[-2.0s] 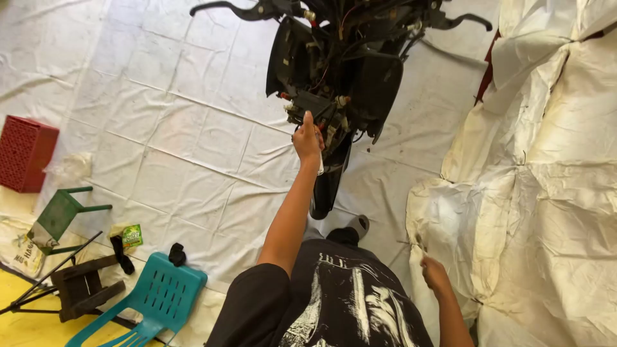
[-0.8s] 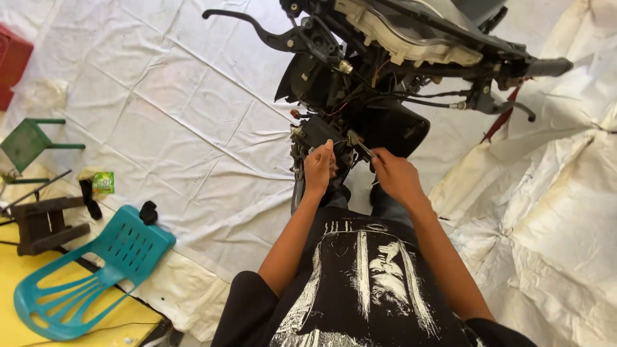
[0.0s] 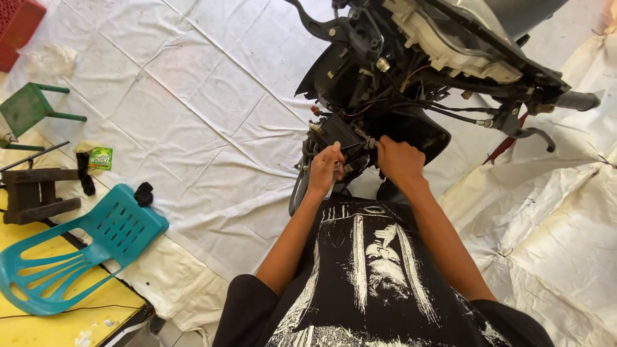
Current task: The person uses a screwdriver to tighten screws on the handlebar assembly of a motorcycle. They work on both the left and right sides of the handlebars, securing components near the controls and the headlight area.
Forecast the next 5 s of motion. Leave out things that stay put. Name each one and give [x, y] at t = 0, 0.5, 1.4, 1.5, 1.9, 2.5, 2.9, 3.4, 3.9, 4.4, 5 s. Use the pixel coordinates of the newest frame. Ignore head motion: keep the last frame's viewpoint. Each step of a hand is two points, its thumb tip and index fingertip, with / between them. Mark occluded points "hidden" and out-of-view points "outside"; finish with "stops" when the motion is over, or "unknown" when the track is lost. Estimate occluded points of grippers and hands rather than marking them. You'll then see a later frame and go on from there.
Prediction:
small toothbrush-style cleaning brush: [371, 141] [364, 136] [365, 132] [363, 127] [370, 130] [364, 127] [370, 128] [369, 131] [372, 132] [363, 130] [366, 128]
left hand: [336, 143]/[344, 162] [337, 146]/[346, 165] [332, 149]/[341, 164] [334, 150]/[343, 166] [341, 153]/[344, 145] [346, 146]/[350, 144] [359, 152]/[352, 147] [362, 154]/[352, 154] [354, 157]/[345, 155] [349, 156]/[345, 150] [345, 150]/[347, 151]
right hand: [382, 143]/[387, 149] [375, 133]/[381, 147] [376, 138]/[378, 142] [375, 131]/[374, 134] [382, 141]/[378, 140] [376, 140]/[375, 142] [379, 139]/[378, 142] [381, 140]/[380, 142] [381, 144]/[381, 147] [374, 141]/[371, 141] [373, 138]/[372, 137]

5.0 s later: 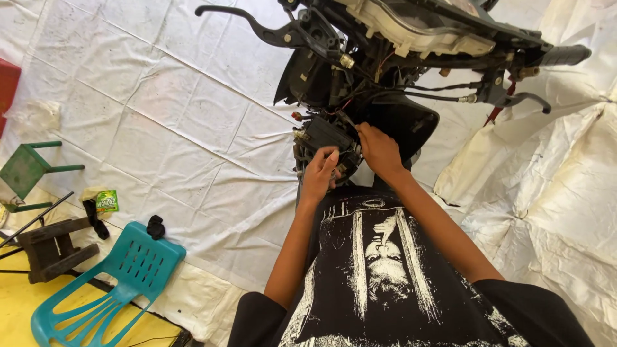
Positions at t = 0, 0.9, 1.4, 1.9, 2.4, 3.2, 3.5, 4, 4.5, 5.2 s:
left hand: [335, 152]/[338, 151] [341, 152]/[337, 139] [347, 156]/[337, 136] [349, 159]/[338, 136] [349, 160]/[337, 137] [350, 161]/[337, 138] stops
right hand: [361, 132]/[359, 131] [361, 132]/[359, 126] [360, 126]/[357, 123] [370, 133]/[371, 131] [357, 125]/[360, 124] [369, 133]/[377, 138] [363, 128]/[375, 135] [362, 124]/[371, 129] [368, 122]/[379, 132] [367, 126]/[379, 135]

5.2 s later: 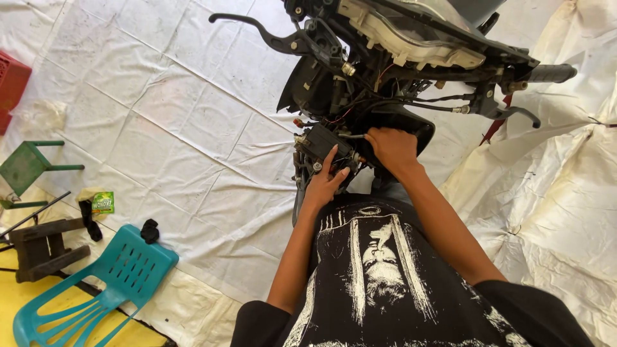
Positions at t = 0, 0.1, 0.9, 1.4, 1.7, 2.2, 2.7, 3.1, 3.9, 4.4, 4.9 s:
small clear spray bottle with gold nozzle: hidden hidden hidden [347, 179] [393, 149] [430, 136] [422, 146] [405, 95] [445, 47] [435, 61] [430, 79]
small toothbrush-style cleaning brush: [355, 136] [349, 133] [352, 131] [347, 127] [402, 143] [456, 147] [484, 119] [456, 103] [446, 106] [453, 115] [459, 111]
left hand: [346, 170]/[335, 148] [346, 170]/[335, 147] [341, 167]/[328, 147] [347, 161]/[354, 167] [409, 133]/[405, 155] [427, 114]/[430, 132] [411, 120]/[420, 134] [430, 89]/[422, 87] [447, 62]/[440, 55] [443, 62]/[441, 60] [455, 70]/[445, 71]
right hand: [366, 134]/[378, 144] [360, 130]/[371, 140] [363, 127]/[373, 137] [361, 130]/[363, 133] [417, 146]/[422, 152] [474, 155]/[467, 164] [505, 131]/[492, 138] [473, 133]/[462, 116] [450, 135]/[449, 113] [453, 144]/[454, 123] [460, 140]/[461, 121]

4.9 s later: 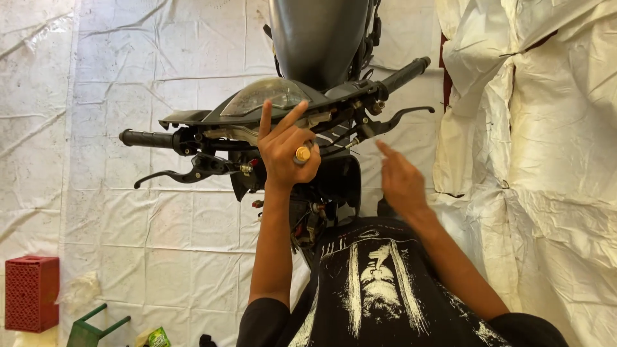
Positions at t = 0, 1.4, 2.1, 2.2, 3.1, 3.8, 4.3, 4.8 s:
small clear spray bottle with gold nozzle: [302, 156] [320, 151] [319, 145] [318, 145] [319, 148] [318, 147] [321, 151] [322, 153]
small toothbrush-style cleaning brush: [372, 138] [385, 138] [363, 150] [361, 151] [361, 152] [353, 144] [358, 149] [357, 154]
right hand: [387, 161]/[378, 145] [390, 166]/[385, 146] [373, 176]/[367, 159] [372, 174]/[367, 158] [380, 174]/[368, 158] [374, 146]/[366, 148] [373, 163]/[363, 154] [372, 175]/[363, 160]

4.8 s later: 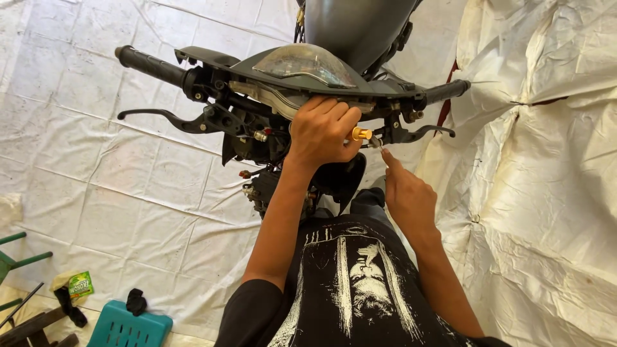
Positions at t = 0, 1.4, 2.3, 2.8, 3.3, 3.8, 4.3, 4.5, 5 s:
small toothbrush-style cleaning brush: [381, 147] [382, 144] [373, 142] [376, 144] [370, 143] [366, 151] [369, 148] [368, 142] [371, 153]
right hand: [391, 171]/[385, 154] [386, 166]/[386, 155] [373, 158]/[367, 162] [377, 158]/[377, 167] [371, 154]/[371, 159] [368, 162]/[367, 168] [373, 161]/[370, 166] [372, 158]/[372, 162] [373, 169]/[370, 174]

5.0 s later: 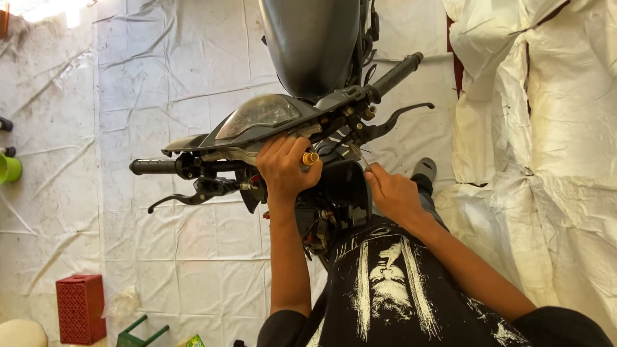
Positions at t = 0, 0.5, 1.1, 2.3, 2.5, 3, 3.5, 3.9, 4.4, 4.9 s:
small clear spray bottle with gold nozzle: [308, 160] [309, 158] [307, 159] [354, 214] [354, 206] [352, 186] [359, 180] [367, 172] [364, 175] [350, 193]
small toothbrush-style cleaning brush: [362, 158] [370, 147] [366, 147] [386, 134] [393, 132] [398, 127] [409, 112] [413, 108] [390, 113] [359, 123]
left hand: [313, 152]/[306, 151] [314, 150]/[306, 150] [314, 152]/[305, 152] [347, 183]/[359, 193] [342, 176]/[366, 191] [333, 159]/[355, 178] [339, 158]/[360, 172] [346, 154]/[367, 165] [335, 157]/[363, 163] [324, 172]/[352, 184]
right hand: [366, 174]/[371, 178] [373, 162]/[380, 166] [375, 161]/[379, 160] [390, 149]/[389, 157] [397, 147]/[393, 154] [404, 141]/[403, 147] [421, 122]/[417, 129] [426, 116]/[423, 123] [408, 121]/[400, 121] [378, 135]/[364, 128]

